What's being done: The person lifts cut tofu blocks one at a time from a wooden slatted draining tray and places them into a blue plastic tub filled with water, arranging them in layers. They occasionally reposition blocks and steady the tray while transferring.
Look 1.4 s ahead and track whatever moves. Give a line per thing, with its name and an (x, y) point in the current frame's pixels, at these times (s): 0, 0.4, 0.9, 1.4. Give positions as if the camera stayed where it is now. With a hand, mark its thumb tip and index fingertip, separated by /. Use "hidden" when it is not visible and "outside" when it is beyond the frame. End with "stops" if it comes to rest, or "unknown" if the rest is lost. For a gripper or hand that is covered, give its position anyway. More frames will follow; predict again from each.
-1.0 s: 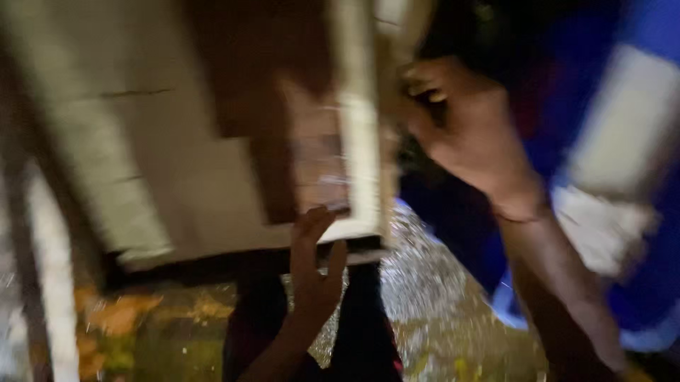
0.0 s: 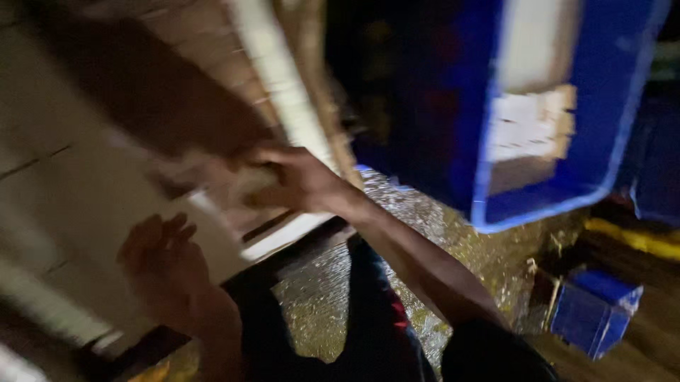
white tofu block: (253, 184) (666, 108) (555, 76) hidden
left hand: (173, 255)/(156, 226) (560, 110)/(570, 85) (530, 108)/(521, 96) (517, 130)/(510, 108)
right hand: (262, 201)/(247, 165) (659, 112)/(658, 87) (572, 85)/(554, 73) (514, 120)/(514, 117)

